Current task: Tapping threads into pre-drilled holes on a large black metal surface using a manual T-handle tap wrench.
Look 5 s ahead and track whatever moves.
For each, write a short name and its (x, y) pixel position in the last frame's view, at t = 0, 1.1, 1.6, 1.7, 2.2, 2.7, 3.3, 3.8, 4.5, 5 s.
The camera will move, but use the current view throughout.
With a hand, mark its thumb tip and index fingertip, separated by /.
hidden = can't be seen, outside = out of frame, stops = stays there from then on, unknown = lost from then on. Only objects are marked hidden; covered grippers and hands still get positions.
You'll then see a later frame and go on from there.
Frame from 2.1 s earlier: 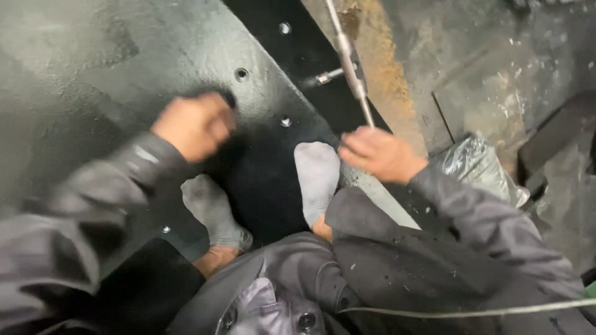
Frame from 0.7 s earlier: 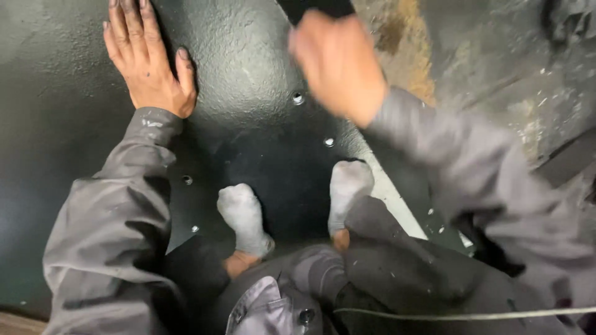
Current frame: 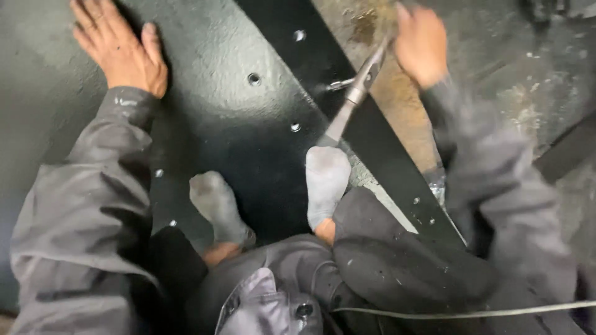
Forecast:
silver T-handle tap wrench: (367, 74) (367, 74) (375, 82) (368, 84) (367, 81) (360, 79) (369, 80) (384, 71) (404, 86) outside
left hand: (145, 31)/outside (255, 11)/outside (350, 102)/(349, 82) (350, 98)/(353, 79) (346, 99)/(356, 81) (350, 95)/(352, 87) (354, 94)/(354, 83) (351, 103)/(357, 84) (363, 91)/(366, 85) (248, 1)/outside
right hand: (393, 27)/(389, 28) (406, 96)/(420, 85) (285, 49)/(277, 26) (289, 134)/(290, 118) (389, 33)/(391, 49) (385, 79)/(390, 110) (384, 148)/(392, 141) (350, 150)/(344, 154) (385, 99)/(392, 78) (330, 22)/outside

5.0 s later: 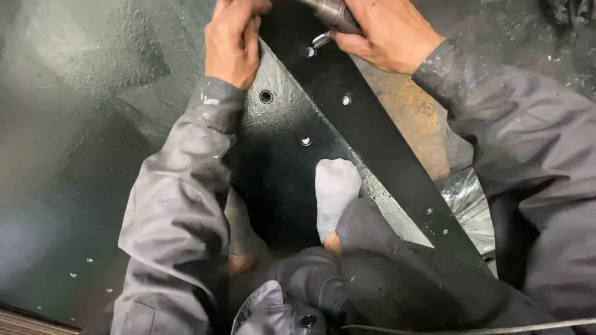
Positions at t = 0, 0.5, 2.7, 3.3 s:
silver T-handle tap wrench: (343, 15) (332, 19) (339, 35) (346, 29)
left hand: (256, 20)/(268, 7) (251, 26)/(260, 21) (328, 49)/(330, 42) (338, 53)/(324, 33)
right hand: (340, 38)/(346, 10) (331, 41)/(334, 11) (368, 46)/(386, 35) (362, 102)/(366, 81)

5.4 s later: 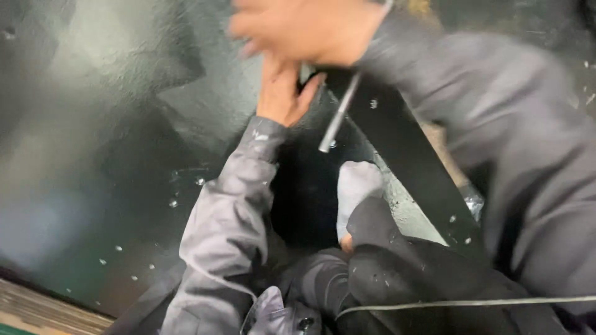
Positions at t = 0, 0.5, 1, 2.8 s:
silver T-handle tap wrench: (367, 54) (376, 37) hidden hidden
left hand: (314, 70)/(301, 38) (294, 74)/(288, 38) (180, 17)/outside unknown
right hand: (236, 68)/(231, 37) (396, 122)/(406, 95) (277, 25)/(263, 8) (422, 312)/(429, 294)

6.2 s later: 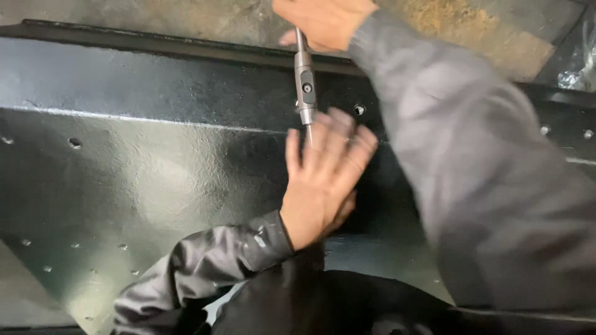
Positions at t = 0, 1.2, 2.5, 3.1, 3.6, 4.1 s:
silver T-handle tap wrench: (304, 87) (300, 85) (307, 84) (305, 93) (303, 85) (326, 89)
left hand: (347, 176)/(341, 127) (344, 158)/(319, 128) (333, 140)/(343, 149) (243, 69)/(240, 51) (241, 53)/(239, 49) (365, 168)/(341, 155)
right hand: (283, 44)/(290, 15) (308, 37)/(289, 8) (274, 46)/(282, 32) (345, 108)/(364, 92) (354, 108)/(352, 100) outside

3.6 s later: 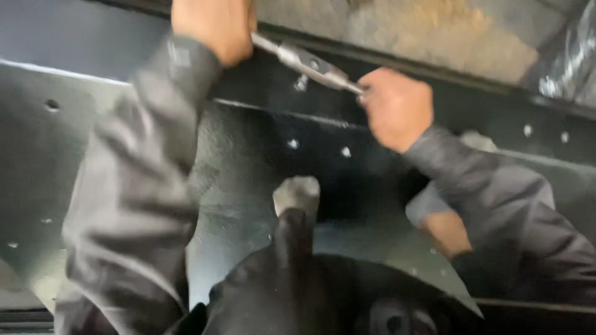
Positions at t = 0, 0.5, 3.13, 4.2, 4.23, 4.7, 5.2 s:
silver T-handle tap wrench: (313, 66) (332, 75) (324, 65) (317, 65) (317, 65) (319, 66) hidden
left hand: (249, 27)/(246, 21) (367, 156)/(343, 143) (325, 84)/(321, 81) (310, 82)/(309, 77) (310, 83)/(310, 76) (311, 86)/(313, 78) (311, 97)/(315, 88)
right hand: (366, 94)/(364, 85) outside unknown

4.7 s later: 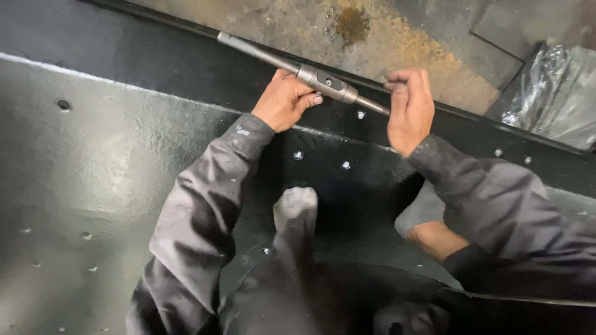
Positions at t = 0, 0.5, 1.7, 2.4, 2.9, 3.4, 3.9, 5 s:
left hand: (319, 101)/(320, 94) (318, 111)/(321, 103) (318, 104)/(319, 94) (318, 101)/(321, 90) (314, 96)/(314, 96) (322, 101)/(327, 96) (297, 101)/(313, 87) (318, 95)/(326, 79)
right hand: (394, 78)/(390, 74) (183, 28)/(187, 23) (395, 76)/(379, 100) (370, 201)/(381, 177) (297, 70)/(312, 43) (373, 145)/(375, 138) (291, 95)/(278, 79) (311, 115)/(281, 87)

